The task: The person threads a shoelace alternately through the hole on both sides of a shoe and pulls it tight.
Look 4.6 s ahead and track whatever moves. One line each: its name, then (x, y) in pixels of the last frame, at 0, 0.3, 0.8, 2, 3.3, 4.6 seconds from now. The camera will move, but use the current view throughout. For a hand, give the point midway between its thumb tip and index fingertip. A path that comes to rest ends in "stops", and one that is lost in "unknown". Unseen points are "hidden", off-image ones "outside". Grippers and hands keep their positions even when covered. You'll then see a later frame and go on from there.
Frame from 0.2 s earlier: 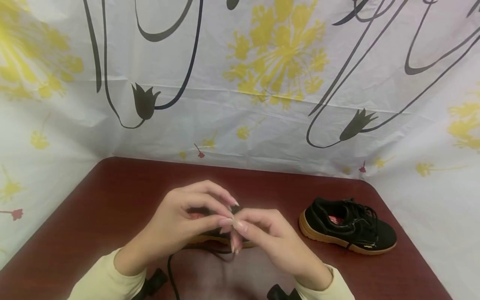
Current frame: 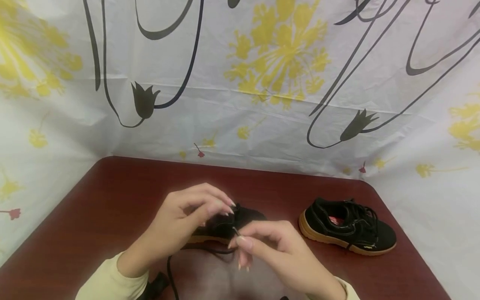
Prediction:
black shoelace: (221, 251) (257, 242) (231, 239) (230, 235) (230, 230) (217, 214)
left hand: (231, 213) (232, 219) (234, 230) (229, 234) (234, 221) (177, 169)
right hand: (242, 244) (255, 272) (235, 259) (233, 240) (233, 243) (252, 220)

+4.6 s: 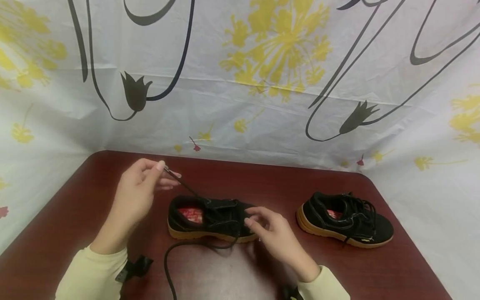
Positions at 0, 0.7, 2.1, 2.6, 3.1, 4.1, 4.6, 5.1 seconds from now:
black shoelace: (214, 212) (219, 236) (219, 248) (219, 248) (212, 253) (240, 232) stops
left hand: (171, 166) (168, 173) (185, 192) (189, 195) (190, 192) (227, 207) (227, 204) (220, 199)
right hand: (250, 216) (237, 237) unknown

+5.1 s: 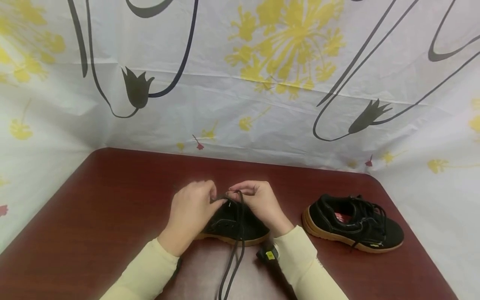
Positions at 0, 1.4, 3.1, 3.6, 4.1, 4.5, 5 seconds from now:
black shoelace: (240, 233) (239, 232) hidden hidden (182, 251) (180, 256) (191, 242)
left hand: (223, 201) (223, 213) unknown
right hand: (234, 193) (239, 205) (239, 202) (238, 202) (237, 200) (237, 194) (236, 195)

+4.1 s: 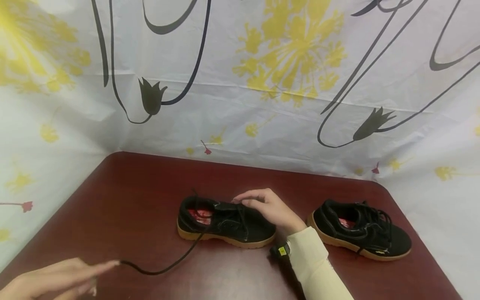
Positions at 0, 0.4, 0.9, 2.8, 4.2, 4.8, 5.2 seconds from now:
black shoelace: (189, 250) (188, 254) (199, 239) (209, 242) (223, 223) (225, 246) (230, 239)
left hand: (113, 273) (154, 247) (199, 229) (249, 286) (241, 236) (216, 222) (224, 223)
right hand: (243, 202) (243, 197) (241, 197) (238, 225) (233, 223) (233, 220) (235, 213)

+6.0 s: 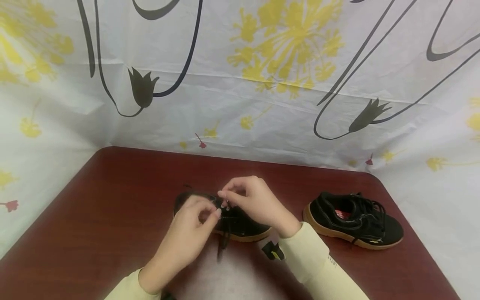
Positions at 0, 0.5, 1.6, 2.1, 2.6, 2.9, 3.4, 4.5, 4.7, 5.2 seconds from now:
black shoelace: (225, 223) (222, 209) (222, 201) (215, 183) (220, 184) (220, 184) (210, 187) stops
black shoe with tan sole: (224, 220) (224, 220) (221, 219) (221, 216) (223, 217) (223, 217) (221, 210) stops
left hand: (224, 213) (225, 207) (221, 176) (212, 140) (221, 144) (218, 141) (200, 143) (196, 149) (196, 149) (193, 144)
right hand: (224, 197) (224, 201) (238, 199) (240, 218) (230, 208) (233, 211) (241, 200) (241, 227) (239, 223) (247, 215)

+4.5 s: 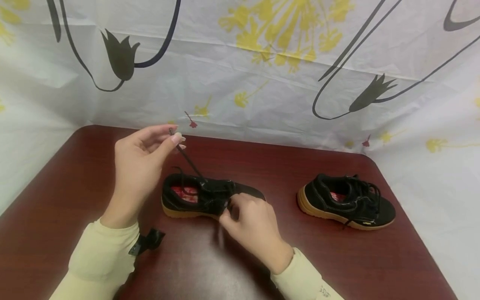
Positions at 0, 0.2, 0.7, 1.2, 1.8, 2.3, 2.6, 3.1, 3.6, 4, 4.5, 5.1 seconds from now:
black shoelace: (200, 175) (200, 175) (201, 174) (202, 175) (195, 170) (195, 168) (194, 169) (212, 194) (221, 197) (223, 195) (214, 195) (212, 194)
right hand: (235, 213) (232, 209) (241, 202) (244, 194) (227, 209) (225, 210) (230, 212) (232, 211) (227, 213) (230, 209) (230, 203) (227, 205)

